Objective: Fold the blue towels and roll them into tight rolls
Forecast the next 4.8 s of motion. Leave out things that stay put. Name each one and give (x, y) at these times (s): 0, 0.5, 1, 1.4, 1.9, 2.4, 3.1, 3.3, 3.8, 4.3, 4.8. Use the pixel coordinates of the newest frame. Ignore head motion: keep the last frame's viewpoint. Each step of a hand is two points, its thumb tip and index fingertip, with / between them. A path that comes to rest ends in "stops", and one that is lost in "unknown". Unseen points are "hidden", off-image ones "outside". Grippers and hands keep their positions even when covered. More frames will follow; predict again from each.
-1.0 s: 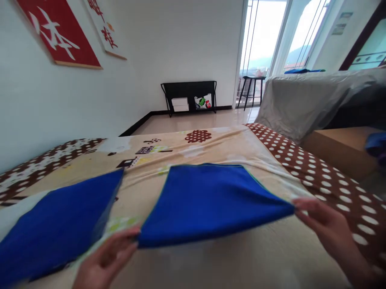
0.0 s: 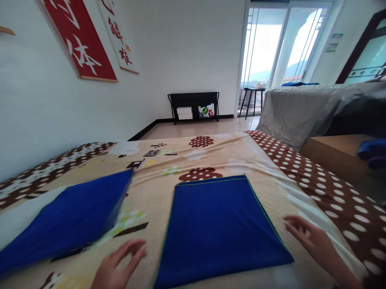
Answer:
blue towel with green trim: (218, 222) (218, 216) (218, 215) (218, 214) (219, 219) (217, 214) (218, 219) (217, 219) (218, 219) (218, 217) (216, 212)
left hand: (147, 248)/(146, 244) (180, 186)/(178, 185) (178, 184)/(176, 185) (177, 182)/(175, 180) (194, 192)/(192, 182) (204, 219)/(205, 200) (209, 243)/(215, 220) (212, 244)/(215, 222) (158, 286)/(174, 266) (154, 273)/(163, 264) (157, 258)/(157, 252)
right hand: (286, 225)/(284, 221) (244, 180)/(247, 179) (245, 176)/(248, 177) (243, 174)/(246, 173) (226, 189)/(225, 179) (229, 218)/(224, 199) (239, 243)/(228, 222) (232, 242)/(224, 221) (291, 265)/(277, 247) (291, 250)/(283, 241) (278, 237)/(275, 226)

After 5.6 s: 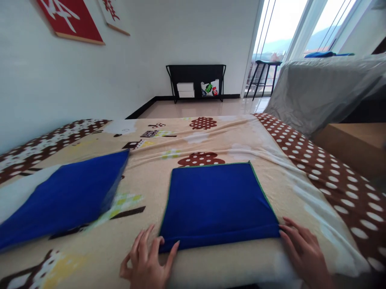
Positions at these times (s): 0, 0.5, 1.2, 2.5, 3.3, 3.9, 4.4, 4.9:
left hand: (171, 241)/(163, 242) (226, 263)/(228, 242) (169, 260)/(177, 239) (150, 253)/(157, 246) (172, 244)/(178, 227) (183, 237)/(185, 216) unknown
right hand: (281, 238)/(280, 228) (276, 234)/(279, 227) (266, 248)/(260, 221) (290, 238)/(282, 232) (265, 237)/(261, 216) (257, 228)/(256, 206) (284, 239)/(273, 225) (281, 232)/(275, 224)

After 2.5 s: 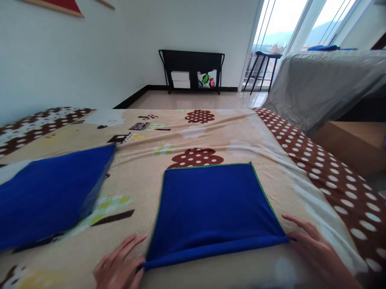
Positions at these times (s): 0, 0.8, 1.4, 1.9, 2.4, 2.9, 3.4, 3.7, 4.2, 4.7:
left hand: (139, 265)/(147, 257) (165, 254)/(172, 235) (177, 244)/(180, 222) unknown
right hand: (292, 243)/(284, 235) (267, 241)/(263, 220) (258, 231)/(257, 209) (286, 244)/(276, 230) (284, 236)/(277, 227) (261, 234)/(252, 223) (262, 231)/(260, 212) (225, 239)/(219, 218) (267, 229)/(265, 207) unknown

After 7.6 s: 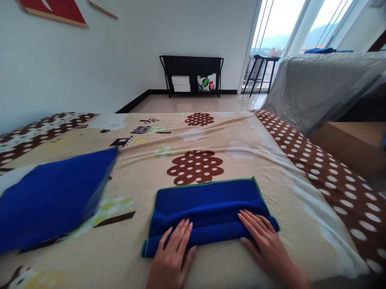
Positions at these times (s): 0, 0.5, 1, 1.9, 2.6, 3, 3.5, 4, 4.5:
left hand: (191, 247)/(194, 226) (191, 247)/(194, 226) (192, 247)/(194, 226) (192, 247)/(194, 226) (210, 242)/(215, 223) (152, 243)/(156, 222) (169, 228)/(170, 209) (197, 223)/(200, 202) (198, 211)/(202, 193)
right hand: (244, 237)/(239, 216) (245, 237)/(239, 216) (245, 237)/(238, 216) (245, 237)/(239, 216) (223, 242)/(217, 220) (261, 224)/(259, 205) (249, 216)/(245, 198) (224, 215)/(220, 196) (223, 214)/(217, 193)

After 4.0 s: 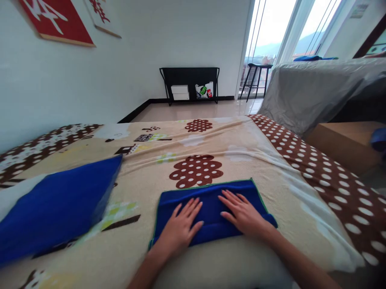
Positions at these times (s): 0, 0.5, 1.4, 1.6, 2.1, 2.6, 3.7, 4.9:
blue towel with green trim: (210, 213) (210, 213) (211, 213) (211, 212) (209, 226) (208, 230) (208, 235) (209, 228)
left hand: (200, 223)/(202, 204) (200, 211)/(204, 194) (156, 263)/(168, 245) (159, 247)/(169, 234) (151, 262)/(161, 247) (196, 267)/(209, 243) (146, 264)/(158, 250) (166, 240)/(168, 220)
right hand: (224, 214)/(220, 197) (223, 213)/(217, 194) (274, 236)/(263, 221) (270, 226)/(260, 216) (274, 237)/(264, 227) (248, 252)/(232, 236) (274, 237)/(264, 229) (256, 233)/(253, 212)

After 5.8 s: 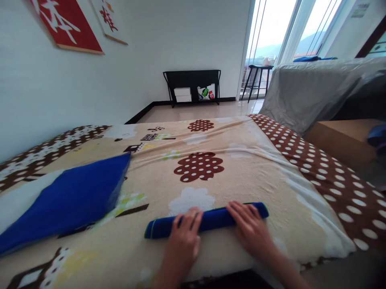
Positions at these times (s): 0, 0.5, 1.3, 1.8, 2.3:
blue towel with green trim: (209, 220) (208, 217) (233, 164) (235, 203) (315, 190)
left hand: (191, 232)/(203, 213) (173, 231)/(175, 214) (222, 242)/(222, 236) (228, 251)/(230, 242) (281, 250)/(278, 232)
right hand: (241, 223)/(227, 208) (255, 216)/(245, 203) unknown

